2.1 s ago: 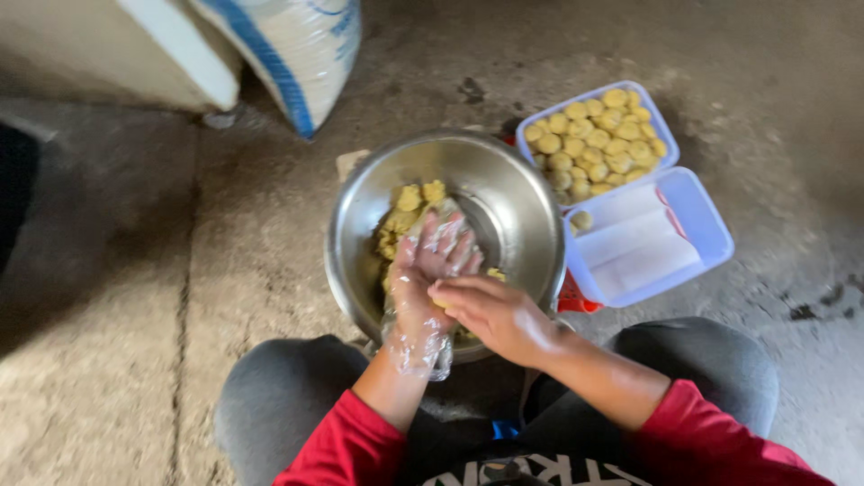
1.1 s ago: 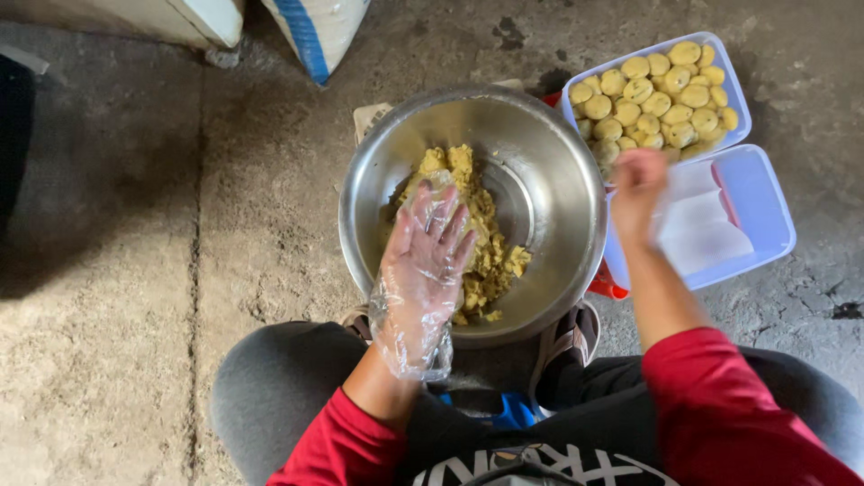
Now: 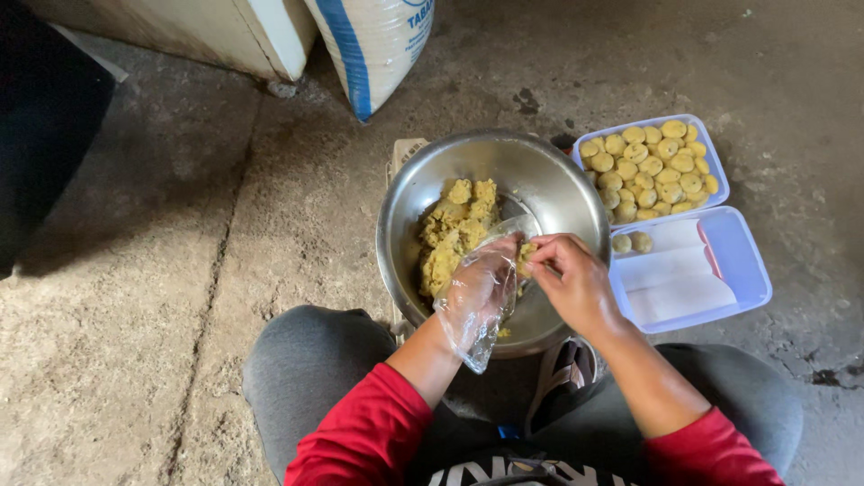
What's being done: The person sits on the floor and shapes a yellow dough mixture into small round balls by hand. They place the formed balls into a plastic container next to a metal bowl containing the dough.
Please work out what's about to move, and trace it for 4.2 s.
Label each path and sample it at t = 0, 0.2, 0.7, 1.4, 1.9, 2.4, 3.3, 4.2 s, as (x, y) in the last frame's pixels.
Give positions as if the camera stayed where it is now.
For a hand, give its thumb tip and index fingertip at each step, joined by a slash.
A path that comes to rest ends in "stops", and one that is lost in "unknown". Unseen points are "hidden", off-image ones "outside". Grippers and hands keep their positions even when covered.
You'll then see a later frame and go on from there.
small yellow dough ball: (527, 258) (528, 262) (596, 232) (578, 254) (531, 263) (572, 250) hidden hidden
left hand: (509, 242)/(514, 233) (510, 245)/(519, 245) (499, 248)/(508, 240) (524, 267)/(530, 256) (508, 254)/(502, 248) (488, 229)/(499, 213) (462, 275)/(462, 255) (459, 251)/(497, 230)
right hand: (522, 258)/(525, 241) (512, 268)/(517, 225) (606, 196)/(579, 201) (624, 201)/(586, 232) (516, 267)/(516, 243) (572, 212)/(554, 231) (480, 279)/(467, 229) (462, 289)/(461, 233)

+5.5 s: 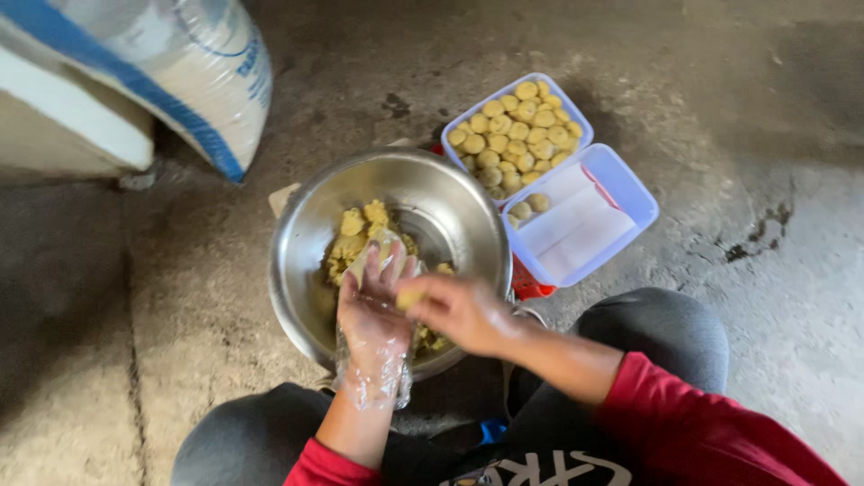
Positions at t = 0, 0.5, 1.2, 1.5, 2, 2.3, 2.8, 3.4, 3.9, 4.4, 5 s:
small yellow dough ball: (408, 297) (566, 190) (553, 191) stops
small yellow dough ball: hidden hidden hidden hidden (401, 280) (405, 271) (412, 257) (455, 251) (459, 242) hidden hidden
left hand: (343, 264)/(376, 234) (337, 279)/(366, 253) (308, 269)/(306, 246) (329, 265)/(322, 243) (385, 262)/(393, 249) (391, 272)/(392, 252) (377, 269)/(382, 254) (408, 272)/(400, 242) (389, 257)/(393, 232) (377, 250)/(399, 230) (383, 248)/(422, 234)
right hand: (421, 291)/(413, 270) (551, 176)/(563, 171) (458, 191)/(463, 174) (382, 286)/(369, 265) (393, 295)/(385, 264) (407, 305)/(381, 272) (412, 255)/(403, 248) (441, 217)/(427, 231) (456, 198)/(436, 218) (466, 176)/(464, 224) (396, 262)/(393, 272)

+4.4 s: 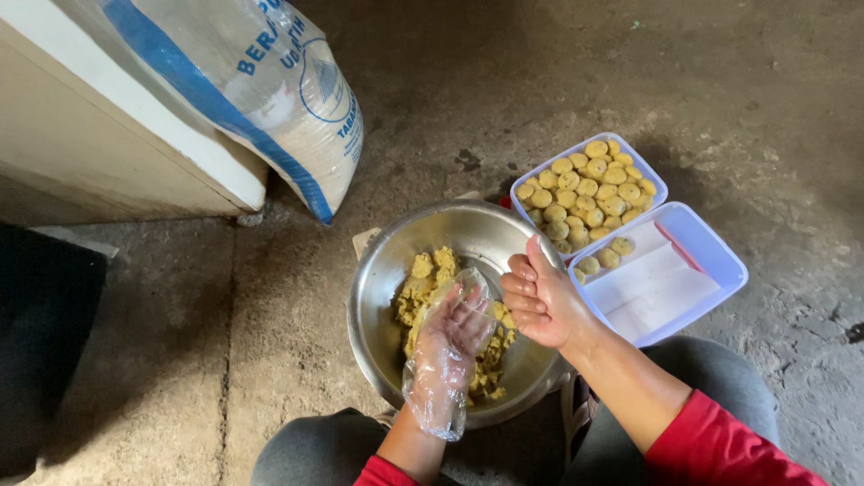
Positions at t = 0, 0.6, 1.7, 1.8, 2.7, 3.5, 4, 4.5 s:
small yellow dough ball: hidden hidden hidden hidden (462, 333) (639, 241) stops
left hand: (443, 292)/(464, 274) (448, 291)/(485, 280) (447, 309)/(477, 282) (418, 339)/(420, 292) (403, 282)/(434, 255) (409, 308)/(434, 287) (413, 296)/(429, 274) (417, 292)/(428, 267)
right hand: (530, 229)/(526, 274) (459, 305)/(456, 314) (441, 341)/(426, 288) (443, 365)/(420, 312) (484, 334)/(466, 315) (638, 224)/(659, 211) (492, 325)/(478, 276) (500, 313)/(496, 314)

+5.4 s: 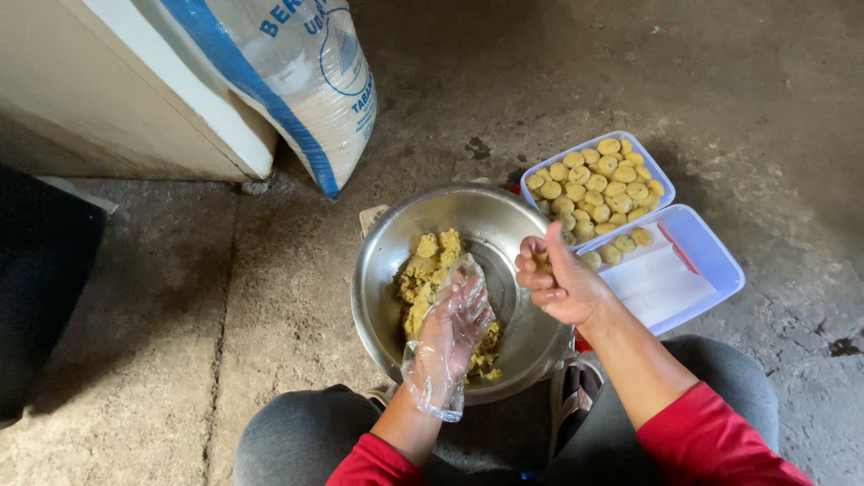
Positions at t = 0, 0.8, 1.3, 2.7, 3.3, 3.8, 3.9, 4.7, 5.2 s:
small yellow dough ball: (543, 265) (478, 291) (514, 274) (511, 268) hidden hidden hidden hidden (461, 319)
left hand: (459, 276)/(465, 258) (465, 278)/(472, 266) (474, 282)/(473, 273) (445, 284)/(477, 271) (461, 277)/(496, 268) (436, 288)/(451, 249) (445, 300)/(454, 258) (472, 300)/(474, 252) (416, 262)/(454, 239)
right hand: (545, 215)/(522, 246) (474, 298)/(460, 278) (486, 270)/(481, 268) (521, 233)/(507, 262) (438, 301)/(429, 260) (430, 335)/(412, 284) (432, 328)/(412, 280) (454, 340)/(437, 291) (460, 333)/(456, 309)

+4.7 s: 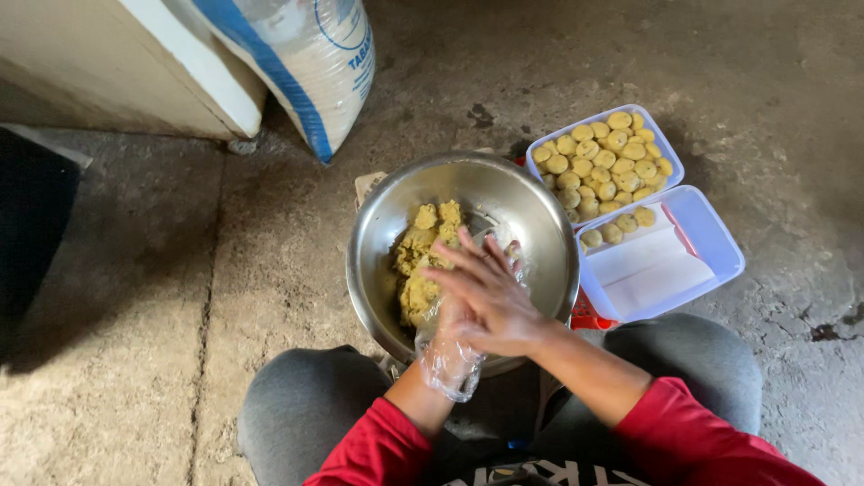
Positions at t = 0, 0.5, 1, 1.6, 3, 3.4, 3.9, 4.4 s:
small yellow dough ball: hidden (460, 295) (662, 204) stops
large mass of yellow dough: (425, 265) (425, 265) (425, 265) (425, 265) (432, 272) (455, 270) (464, 271) (477, 280)
left hand: (473, 276)/(475, 227) (414, 234)/(455, 212) (451, 267)/(454, 243) (416, 256)/(402, 232) (372, 280)/(341, 253) (374, 284)/(341, 256) (385, 292)/(346, 259) (372, 285)/(345, 257)
right hand: (452, 316)/(435, 265) (457, 309)/(454, 284) (650, 188)/(660, 181) (679, 203)/(695, 192) (426, 275)/(413, 227) (513, 275)/(497, 229) (439, 199)/(453, 197) (391, 284)/(404, 279)

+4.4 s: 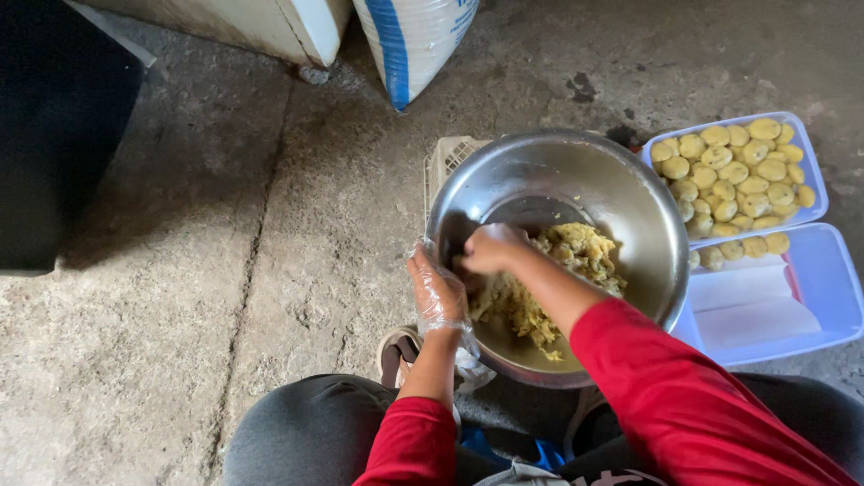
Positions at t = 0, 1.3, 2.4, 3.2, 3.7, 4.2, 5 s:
large mass of yellow dough: (551, 279) (548, 277) (543, 275) (533, 297) (548, 302) stops
small piece of yellow dough: hidden hidden hidden hidden hidden (658, 299) (577, 282)
left hand: (438, 261)/(414, 225) (442, 257)/(407, 220) (439, 257)/(410, 222) (449, 254)/(404, 220) (465, 220)/(461, 205) (558, 269)/(564, 235) (532, 259)/(527, 230)
right hand: (456, 263)/(468, 259) (527, 347)/(526, 312) (583, 198)/(569, 194) (565, 316)/(558, 262) (600, 289)/(597, 283) (649, 265)/(621, 269) (553, 273)/(561, 257)

